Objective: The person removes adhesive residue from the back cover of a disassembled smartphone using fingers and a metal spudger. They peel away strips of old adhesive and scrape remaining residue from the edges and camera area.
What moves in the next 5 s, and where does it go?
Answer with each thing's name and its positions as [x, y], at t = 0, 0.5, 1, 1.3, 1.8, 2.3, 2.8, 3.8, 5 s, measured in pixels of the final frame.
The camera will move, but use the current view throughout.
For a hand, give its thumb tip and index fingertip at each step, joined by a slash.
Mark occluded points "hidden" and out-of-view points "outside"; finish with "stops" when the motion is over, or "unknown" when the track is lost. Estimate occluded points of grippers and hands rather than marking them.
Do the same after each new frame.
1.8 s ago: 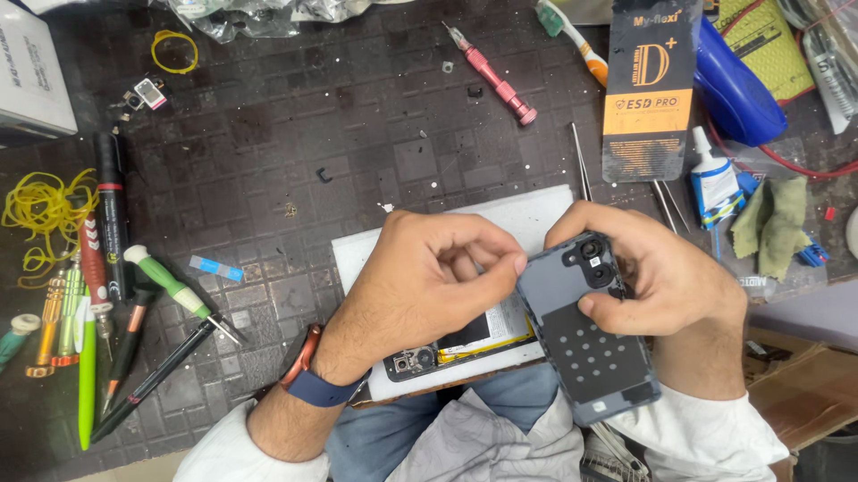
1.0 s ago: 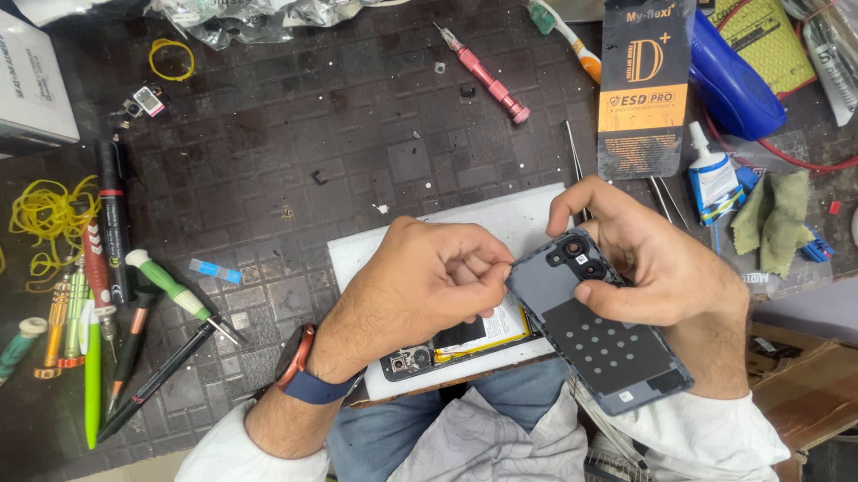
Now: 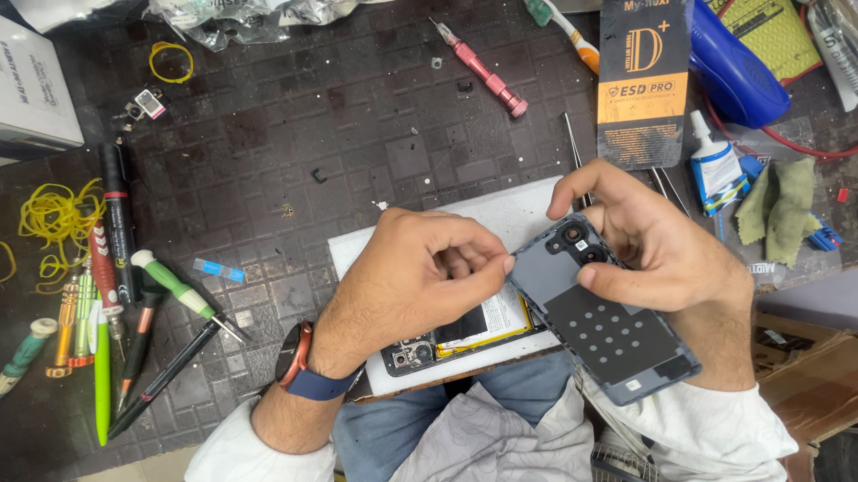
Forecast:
dark grey smartphone back cover: [602, 311] [629, 329] [666, 205] [660, 205] [668, 204] [648, 215] [440, 215] [474, 298] [477, 300]
left hand: [507, 270]/[505, 263] [477, 236]/[490, 234] [524, 292]/[503, 281] [531, 304]/[505, 298] [530, 291]/[504, 280] [502, 266]/[525, 259] [531, 265]/[529, 235] [533, 277]/[519, 249] [549, 345]/[537, 232]
right hand: [583, 276]/[557, 215] [674, 266]/[607, 165] [577, 241]/[575, 220] [571, 250]/[568, 244] [567, 239]/[567, 248] [573, 289]/[574, 255] [581, 233]/[577, 201] [571, 213]/[571, 206] [582, 209]/[581, 201]

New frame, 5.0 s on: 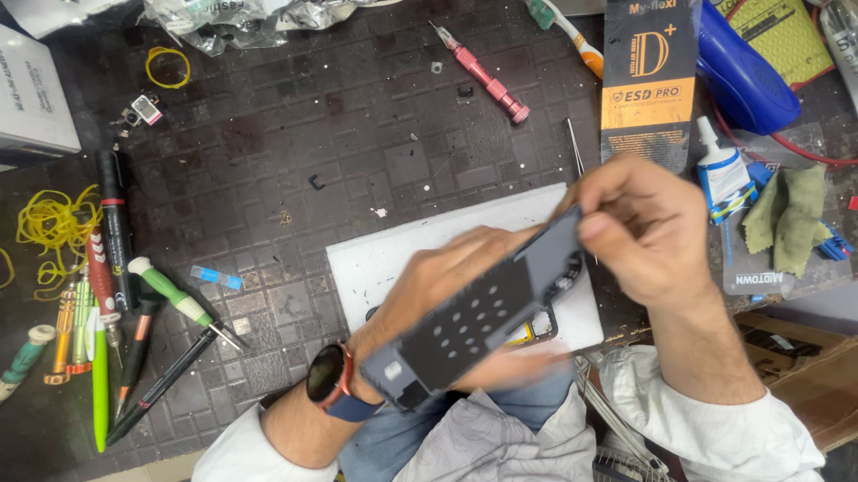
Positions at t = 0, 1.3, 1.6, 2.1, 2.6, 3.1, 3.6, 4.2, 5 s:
dark grey smartphone back cover: [477, 311] [543, 316] [538, 321] [541, 322] [536, 325] [533, 313] [528, 315] [542, 305] [546, 285]
left hand: [550, 358]/[539, 244] [531, 294]/[526, 269] [527, 287]/[518, 274] [529, 292]/[516, 282] [528, 291]/[517, 277] [524, 272]/[504, 259] [532, 281]/[510, 265] [527, 276]/[507, 263] [524, 257]/[506, 238]
right hand: [585, 219]/[584, 210] [537, 253]/[545, 242] [531, 259]/[543, 245] [548, 240]/[549, 254] [528, 259]/[544, 249] [533, 250]/[549, 235] [532, 253]/[550, 240] [577, 241]/[593, 234] [716, 225]/[712, 231]

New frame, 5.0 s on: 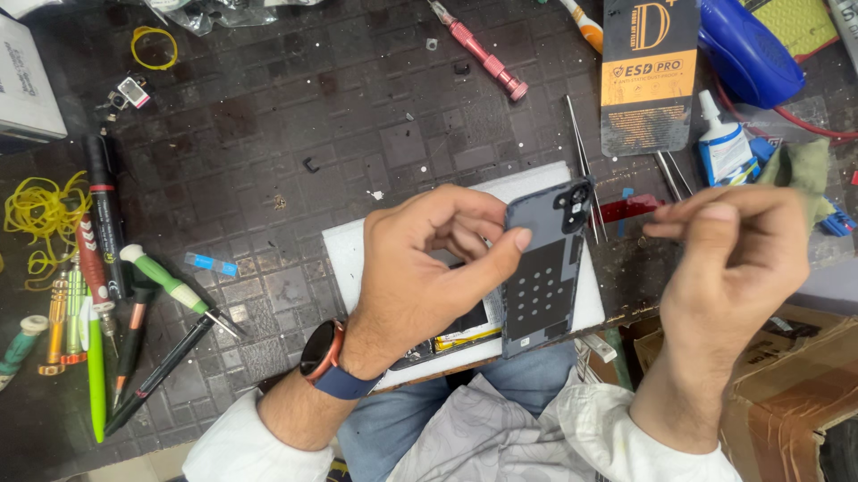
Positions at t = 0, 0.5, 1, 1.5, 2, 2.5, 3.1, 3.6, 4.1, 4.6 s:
dark grey smartphone back cover: [544, 268] [545, 260] [530, 293] [501, 302] [499, 300] [501, 286] [502, 289] stops
thin metal spudger: [583, 166] [583, 166] [583, 166] [583, 166] [583, 166] [585, 167] [679, 279] [595, 340] [576, 346] [573, 340]
left hand: [521, 240]/[503, 221] [508, 228]/[497, 206] [526, 272]/[511, 243] [513, 249]/[495, 238] [507, 244]/[486, 236] [488, 227]/[484, 199] [506, 238]/[487, 185] [517, 248]/[485, 196] [514, 248]/[489, 198] [518, 249]/[501, 220]
right hand: [717, 203]/[712, 210] [591, 262]/[608, 220] [574, 259]/[574, 248] [539, 264]/[541, 254] [583, 227]/[574, 220] [588, 192]/[606, 175] [621, 260]/[638, 259] [559, 310]/[588, 310] [542, 305]/[560, 309] [544, 299]/[561, 304]

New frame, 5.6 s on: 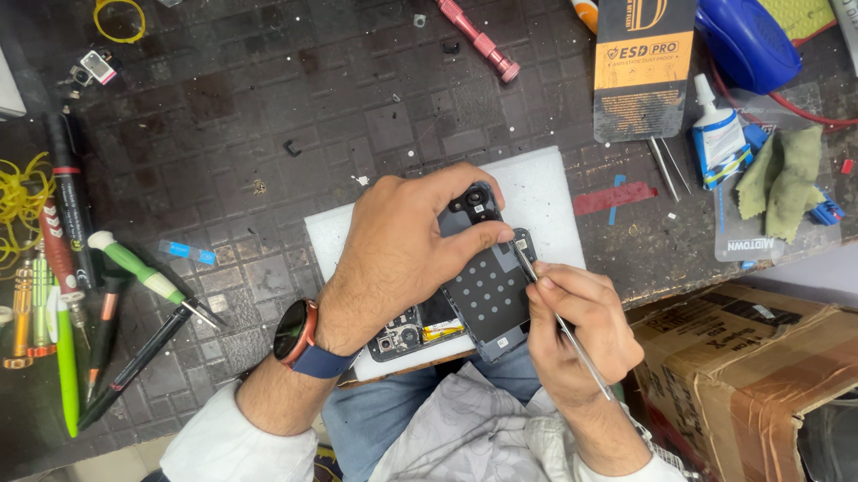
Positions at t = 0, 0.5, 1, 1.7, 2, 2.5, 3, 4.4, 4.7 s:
thin metal spudger: [562, 323] [569, 320] [580, 318] [555, 313] [562, 302] [595, 268] [593, 253] [589, 251] [581, 254]
right hand: [531, 281]/[546, 288] [536, 282]/[557, 285] [554, 299]/[559, 291] [556, 336]/[530, 303] [578, 336]/[552, 295] [610, 272]/[621, 269] [607, 253]/[618, 248] [583, 261]/[607, 239] [581, 250]/[602, 244]

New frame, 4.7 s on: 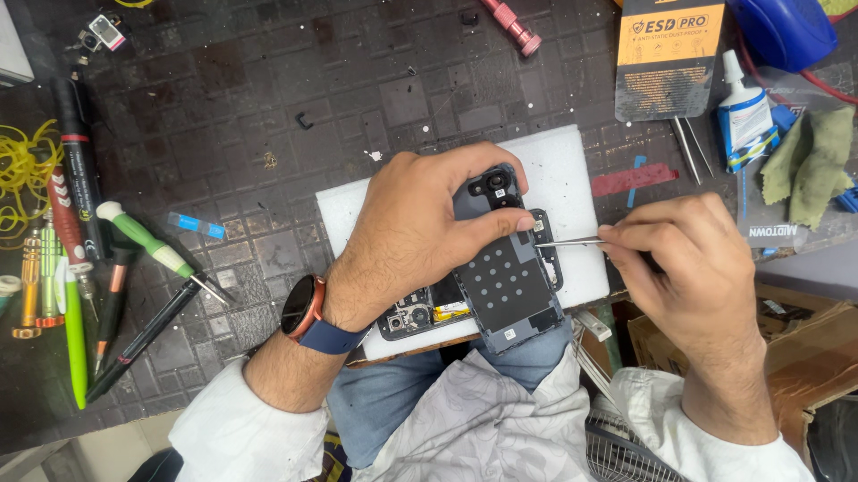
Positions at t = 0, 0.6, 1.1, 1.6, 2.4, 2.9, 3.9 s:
right hand: [598, 237]/[621, 232] [604, 253]/[606, 229] [599, 251]/[603, 231] [590, 242]/[599, 232] [595, 252]/[608, 238] [596, 253]/[602, 241] [599, 260]/[597, 240]

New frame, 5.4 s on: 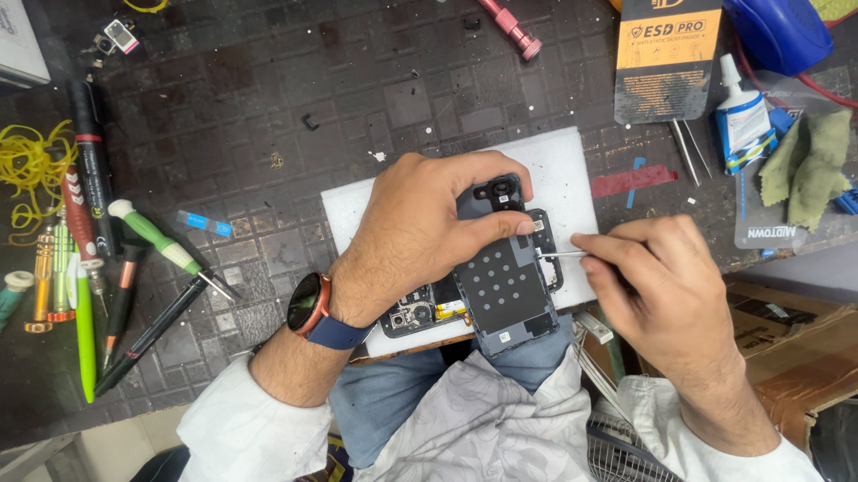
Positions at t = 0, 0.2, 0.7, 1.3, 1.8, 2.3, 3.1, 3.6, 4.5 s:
dark grey smartphone back cover: [503, 266] [500, 266] [502, 265] [501, 268] [501, 268] [500, 268] [505, 254] [507, 261] [499, 247]
thin metal spudger: [583, 254] [578, 252] [574, 252] [571, 257] [566, 261] [575, 267] [574, 223] [557, 236] [700, 250]
left hand: [532, 228]/[521, 197] [534, 227]/[524, 196] [535, 227]/[525, 196] [535, 227]/[524, 196] [534, 229]/[524, 197] [533, 229]/[523, 197] [540, 229]/[523, 185] [514, 246]/[512, 241] [435, 149]/[426, 161]
right hand: [585, 261]/[585, 240] [582, 259]/[590, 243] [586, 254]/[592, 243] [578, 258]/[586, 247] [571, 265]/[579, 251] [578, 277]/[583, 256] [582, 224]/[578, 204] [569, 238]/[566, 217] [704, 256]/[705, 251]

